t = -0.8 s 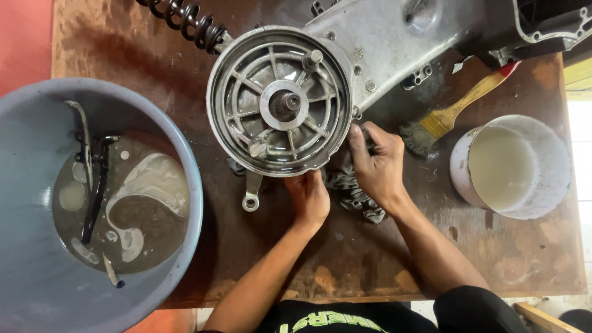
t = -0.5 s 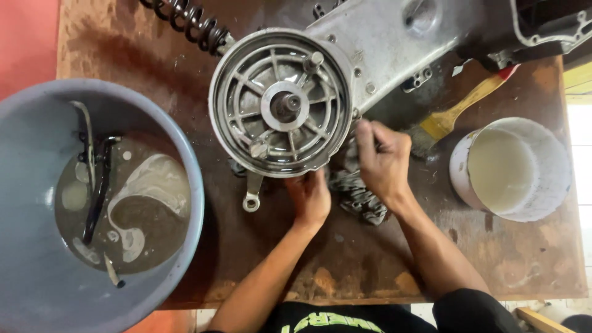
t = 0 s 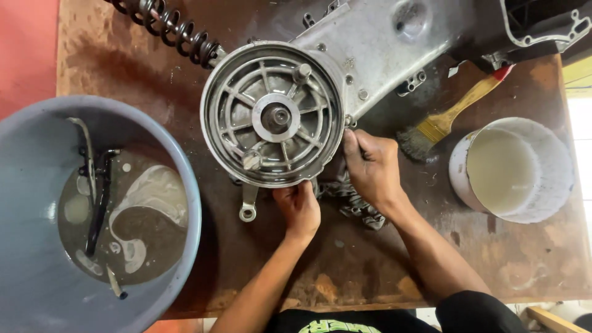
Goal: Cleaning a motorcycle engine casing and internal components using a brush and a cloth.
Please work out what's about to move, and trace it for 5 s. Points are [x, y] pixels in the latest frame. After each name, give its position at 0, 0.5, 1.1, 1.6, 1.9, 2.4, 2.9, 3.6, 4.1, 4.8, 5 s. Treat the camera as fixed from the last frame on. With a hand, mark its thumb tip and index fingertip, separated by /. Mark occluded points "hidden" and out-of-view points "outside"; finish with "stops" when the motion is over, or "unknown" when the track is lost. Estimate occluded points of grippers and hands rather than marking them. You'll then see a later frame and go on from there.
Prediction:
left hand: [305, 172]/[310, 165] [303, 171]/[305, 164] [302, 177]/[303, 174] [298, 175]/[297, 169] [298, 173]/[294, 166] [307, 173]/[306, 167] [295, 175]/[291, 169] [279, 182]/[278, 175] [309, 194]/[315, 184] [304, 188]/[307, 186] [301, 184]/[306, 179]
right hand: [345, 134]/[348, 147] [347, 127]/[352, 144] [343, 127]/[342, 141] [343, 126]/[350, 145] [344, 134]/[349, 147] [355, 128]/[352, 140] [343, 128]/[351, 145] [355, 128]/[365, 148] [350, 150]/[354, 149] [345, 136]/[347, 145] [346, 139]/[354, 150]

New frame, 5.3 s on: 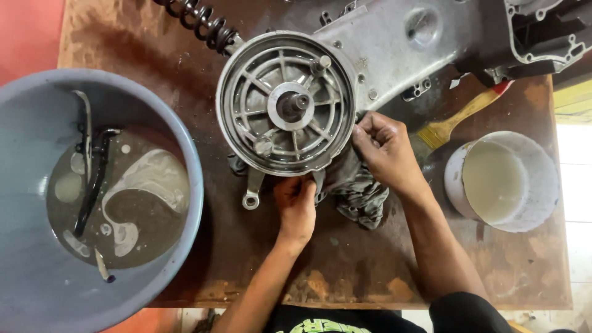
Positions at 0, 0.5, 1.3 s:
left hand: [311, 182]/[311, 184] [305, 179]/[308, 180] [329, 160]/[321, 152]
right hand: [353, 130]/[359, 141] [353, 141]/[362, 152] [350, 172]/[372, 176]

